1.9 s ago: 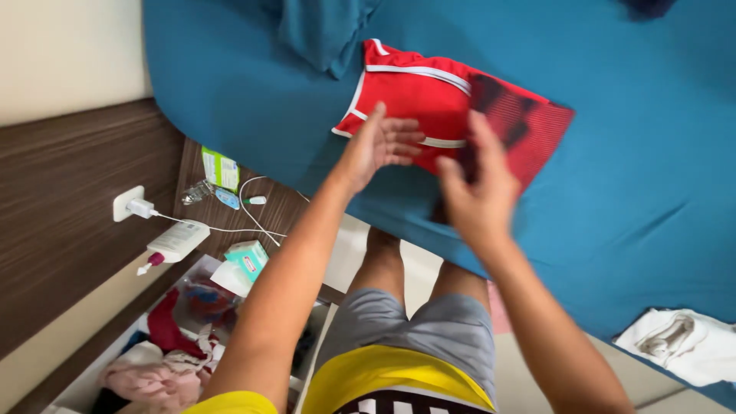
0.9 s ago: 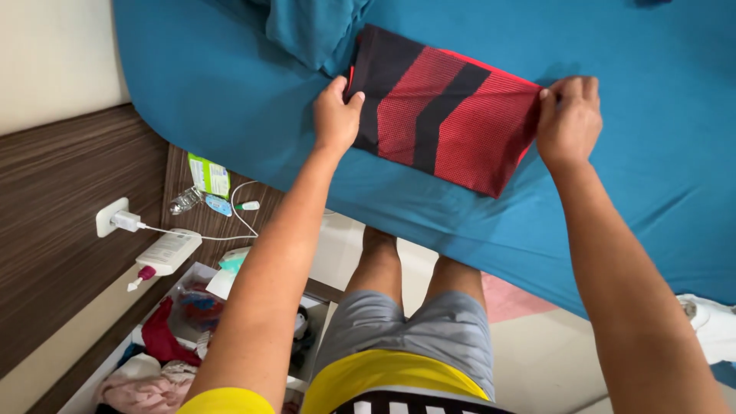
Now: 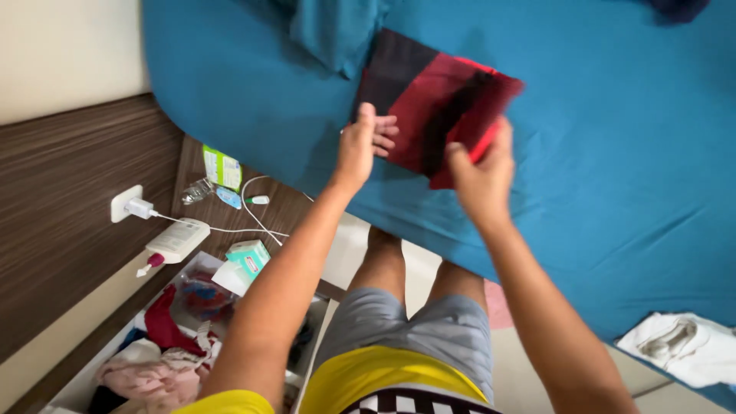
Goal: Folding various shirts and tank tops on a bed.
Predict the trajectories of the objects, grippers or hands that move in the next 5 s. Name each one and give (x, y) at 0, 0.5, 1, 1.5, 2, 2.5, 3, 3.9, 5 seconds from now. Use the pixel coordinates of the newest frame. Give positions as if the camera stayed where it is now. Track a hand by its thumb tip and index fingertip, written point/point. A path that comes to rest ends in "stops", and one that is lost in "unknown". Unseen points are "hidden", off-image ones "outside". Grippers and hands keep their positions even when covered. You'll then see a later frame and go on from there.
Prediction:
red tank top with black and white trim: (435, 109) (420, 109) (388, 109) (373, 163) (237, 142) (207, 88) stops
left hand: (370, 111)/(390, 117) (370, 117)/(361, 121) (332, 112)/(387, 112) (280, 156)/(337, 133) (205, 179)/(207, 151) (274, 218)/(279, 223) (417, 108)/(410, 110) (480, 106)/(455, 49) (457, 143)/(458, 76)
right hand: (452, 144)/(487, 109) (440, 147)/(470, 131) (380, 165)/(371, 133) (405, 195)/(409, 154) (227, 140)/(212, 114) (399, 186)/(398, 159) (534, 265)/(535, 260) outside outside

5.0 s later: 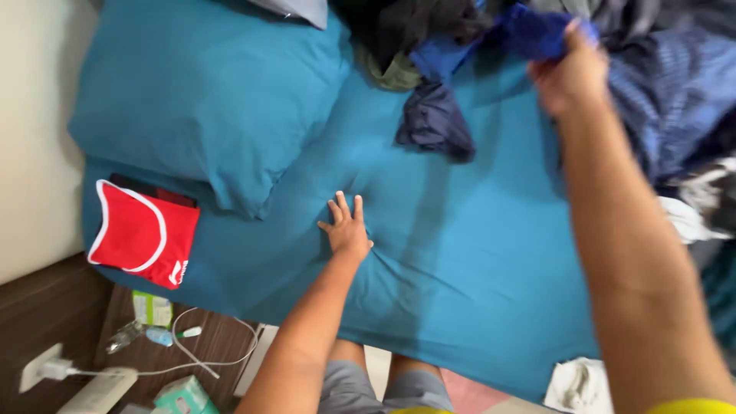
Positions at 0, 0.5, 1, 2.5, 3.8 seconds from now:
blue T-shirt with checkered band: (541, 32) (699, 166) outside outside outside
left hand: (371, 245)/(357, 196) (507, 321)/(460, 221) (613, 403)/(619, 390) outside outside

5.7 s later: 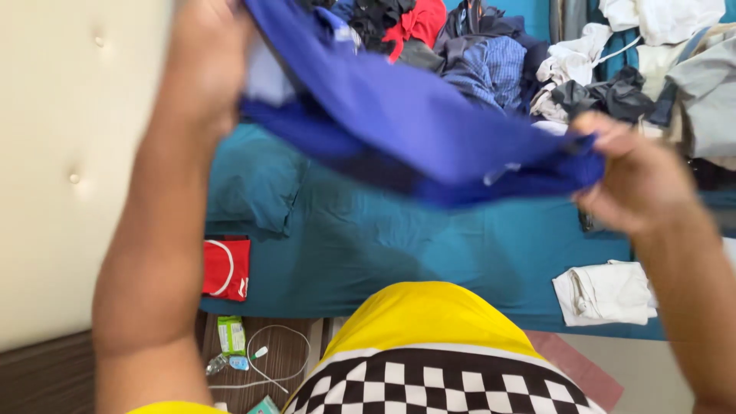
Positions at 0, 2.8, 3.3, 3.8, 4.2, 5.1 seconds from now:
blue T-shirt with checkered band: (408, 127) (480, 156) (448, 133) (444, 119) (416, 219) (393, 199)
left hand: (268, 17)/(278, 22) (436, 231)/(447, 186) (315, 120)/(309, 104) (275, 161)/(270, 156) (255, 228)/(254, 216) (315, 238)/(288, 241)

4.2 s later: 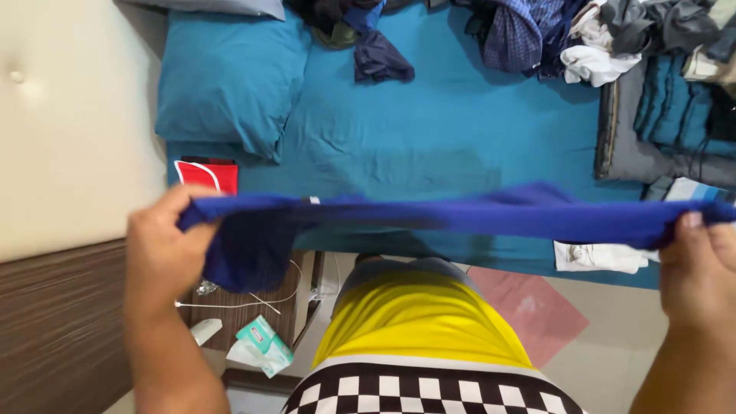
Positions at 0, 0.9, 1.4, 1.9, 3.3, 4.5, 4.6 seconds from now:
blue T-shirt with checkered band: (437, 216) (391, 140) (396, 155) (388, 139) (397, 114) stops
left hand: (224, 209)/(222, 192) (300, 180)/(269, 181) (299, 228)/(292, 226) (305, 96)/(280, 95) (328, 16)/(315, 0) (309, 214)/(301, 215) (308, 199)/(299, 200)
right hand: (685, 216)/(673, 250) (482, 181)/(505, 185) (495, 238)/(507, 244) (486, 93)/(512, 83) (506, 135)/(510, 140) (505, 202)/(515, 208) (506, 198)/(517, 204)

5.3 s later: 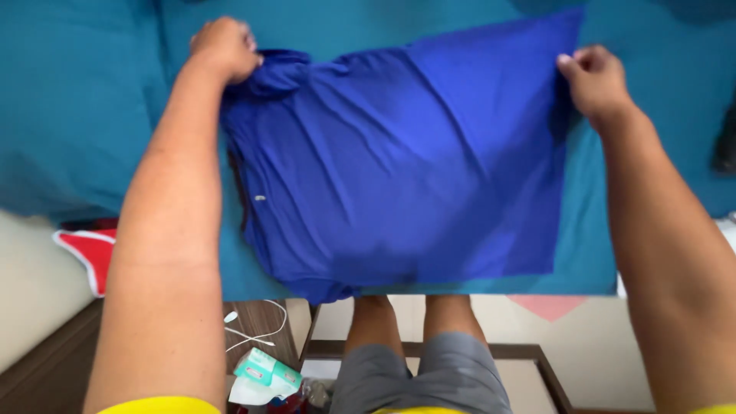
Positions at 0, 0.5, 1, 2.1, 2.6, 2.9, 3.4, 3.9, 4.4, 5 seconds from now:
blue T-shirt with checkered band: (403, 167) (400, 152) (400, 153) (501, 220) (486, 205) (478, 198) (442, 196) (426, 193) (420, 191) (448, 181)
left hand: (258, 59)/(247, 52) (258, 131)/(213, 121) (291, 243)/(278, 247) (562, 102)/(551, 100) unknown
right hand: (563, 59)/(573, 64) (547, 70)/(575, 64) (560, 161)/(559, 171) (571, 261)/(577, 259) (564, 278)/(570, 276) (571, 278)/(581, 274) (379, 226)/(369, 186) (602, 133)/(625, 103) (527, 235)/(545, 206) (578, 264)/(586, 272)

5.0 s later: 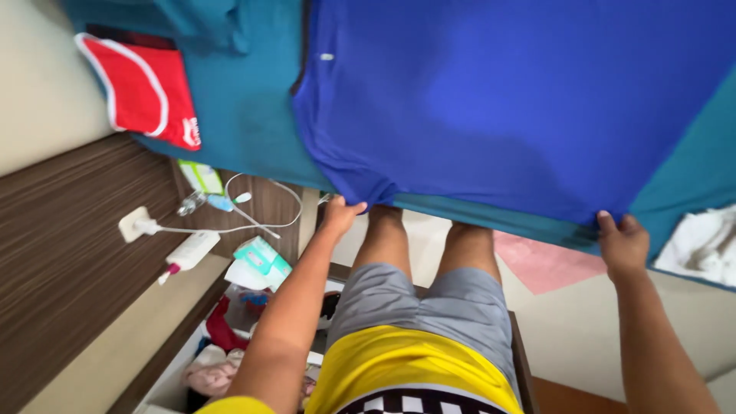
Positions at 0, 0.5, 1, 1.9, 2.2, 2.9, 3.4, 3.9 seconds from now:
blue T-shirt with checkered band: (495, 86) (501, 67) (502, 53) (505, 47) (498, 40) (468, 20) (468, 32) (474, 26)
left hand: (365, 205)/(356, 198) (334, 92)/(339, 101) (308, 110)/(292, 97) (294, 113)/(288, 101) (297, 111)/(285, 104) (327, 95)/(335, 92) (318, 82)/(339, 97) (328, 96)/(331, 97)
right hand: (599, 212)/(603, 223) (669, 149)/(658, 155) (664, 148)/(676, 149) (668, 154)/(672, 163) (681, 143)/(691, 146) (391, 42)/(380, 37) (446, 78)/(444, 74) (418, 73)/(425, 72)

